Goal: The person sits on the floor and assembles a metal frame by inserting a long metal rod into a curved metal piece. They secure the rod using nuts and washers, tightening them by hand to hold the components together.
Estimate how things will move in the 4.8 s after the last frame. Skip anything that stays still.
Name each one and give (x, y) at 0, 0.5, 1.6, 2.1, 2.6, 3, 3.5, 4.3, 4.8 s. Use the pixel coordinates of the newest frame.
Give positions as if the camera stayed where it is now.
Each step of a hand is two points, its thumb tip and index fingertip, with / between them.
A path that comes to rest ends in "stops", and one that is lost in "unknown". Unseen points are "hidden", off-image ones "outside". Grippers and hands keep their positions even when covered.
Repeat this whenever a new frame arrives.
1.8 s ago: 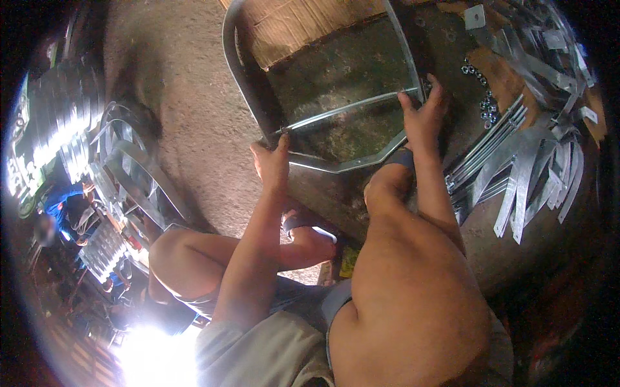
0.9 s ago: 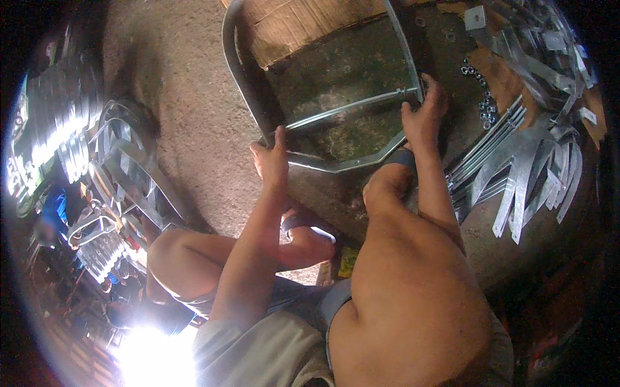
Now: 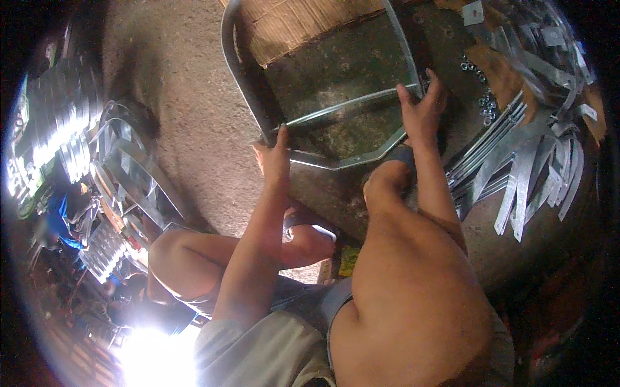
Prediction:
left hand: (284, 129)/(262, 140) (285, 127)/(259, 104) (279, 123)/(258, 95) (283, 126)/(263, 99) (278, 124)/(261, 99) (279, 126)/(264, 99) (278, 127)/(262, 99) (279, 128)/(266, 96) (284, 133)/(268, 103)

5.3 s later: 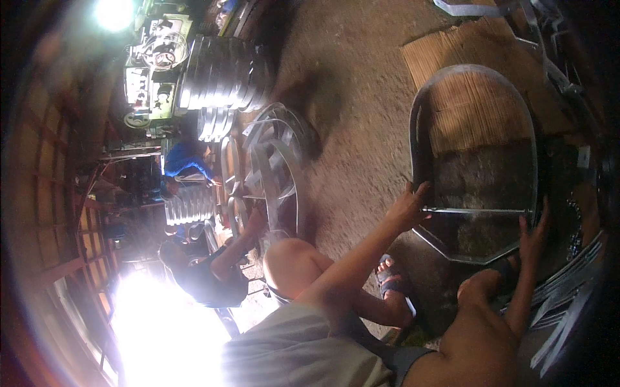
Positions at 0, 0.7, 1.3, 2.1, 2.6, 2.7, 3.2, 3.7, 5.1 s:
left hand: (423, 209)/(426, 181) (423, 205)/(426, 179) (419, 210)/(421, 197) stops
right hand: (528, 214)/(545, 195) (523, 214)/(548, 190) (523, 218)/(545, 192) (463, 213)/(471, 198) (455, 214)/(463, 208) stops

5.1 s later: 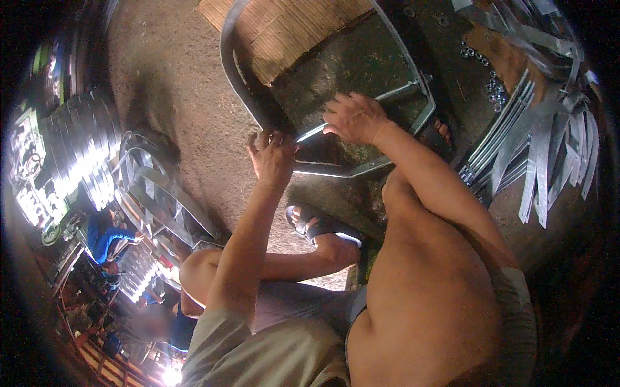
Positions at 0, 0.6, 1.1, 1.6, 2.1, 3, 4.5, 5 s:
left hand: (296, 148)/(289, 138) (295, 148)/(289, 135) (295, 146)/(289, 126) (293, 150)/(288, 129) (294, 150)/(288, 127) (293, 148)/(288, 124) (288, 147)/(286, 120) (288, 148)/(290, 118)

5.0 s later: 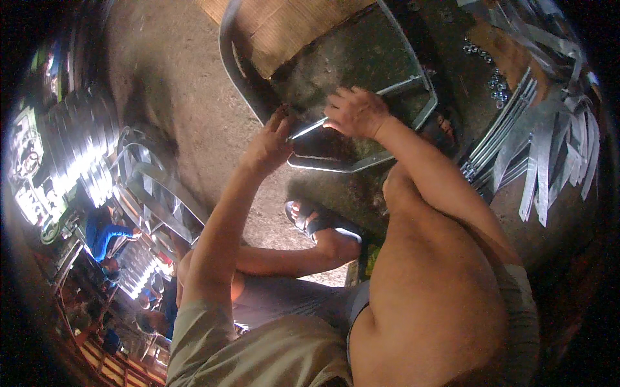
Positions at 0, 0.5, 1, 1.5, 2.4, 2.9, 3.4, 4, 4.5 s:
left hand: (286, 143)/(289, 114) (296, 133)/(291, 111) (341, 118)/(322, 87) (345, 116)/(321, 86) (351, 115)/(326, 84) stops
right hand: (327, 127)/(333, 115) (327, 117)/(329, 101) (412, 84)/(443, 59) (426, 76)/(427, 70) (417, 90)/(431, 60) (412, 86)/(436, 54) (415, 90)/(437, 56) (420, 92)/(438, 59) (420, 91)/(443, 60)

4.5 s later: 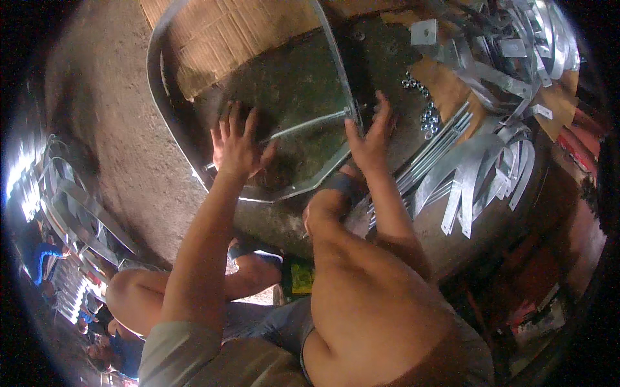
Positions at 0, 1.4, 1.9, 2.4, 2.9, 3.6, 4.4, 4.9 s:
curved metal frame with cross rod: (254, 90) (247, 90) (243, 92) (233, 116) (241, 97) (255, 82) stops
left hand: (272, 142)/(253, 105) (278, 140)/(258, 104) (260, 189)/(252, 176) (264, 204)/(257, 191) (234, 178)/(224, 173) (221, 160)/(215, 156) (220, 161)/(208, 152) (221, 162)/(210, 152)
right hand: (349, 119)/(379, 90) (339, 107)/(360, 85) (463, 119)/(472, 107) unknown

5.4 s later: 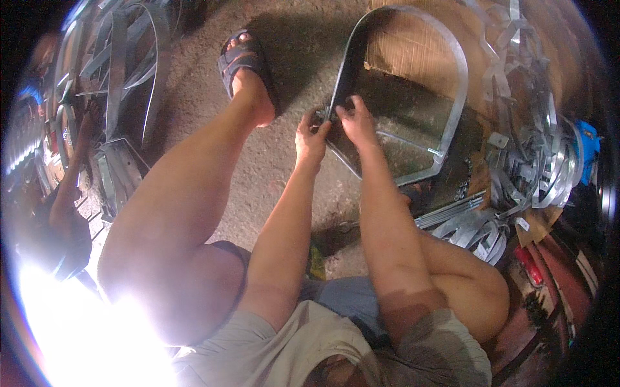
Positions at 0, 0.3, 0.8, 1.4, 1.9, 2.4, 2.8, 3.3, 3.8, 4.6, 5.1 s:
left hand: (330, 123)/(318, 109) (329, 123)/(318, 109) (329, 124)/(318, 109) (329, 123)/(318, 109) (326, 123)/(315, 109) (325, 123)/(315, 110) (327, 123)/(313, 108) (329, 124)/(318, 110) (326, 124)/(315, 110) (310, 132)/(295, 130) (330, 135)/(321, 136)
right hand: (335, 113)/(352, 97) (333, 118)/(349, 98) (332, 119)/(341, 105) (332, 121)/(342, 106) (330, 116)/(335, 110) (330, 121)/(337, 106) (331, 117)/(335, 111) (333, 123)/(337, 106) (331, 119)/(335, 110) (346, 166)/(356, 157) (382, 140)/(387, 139)

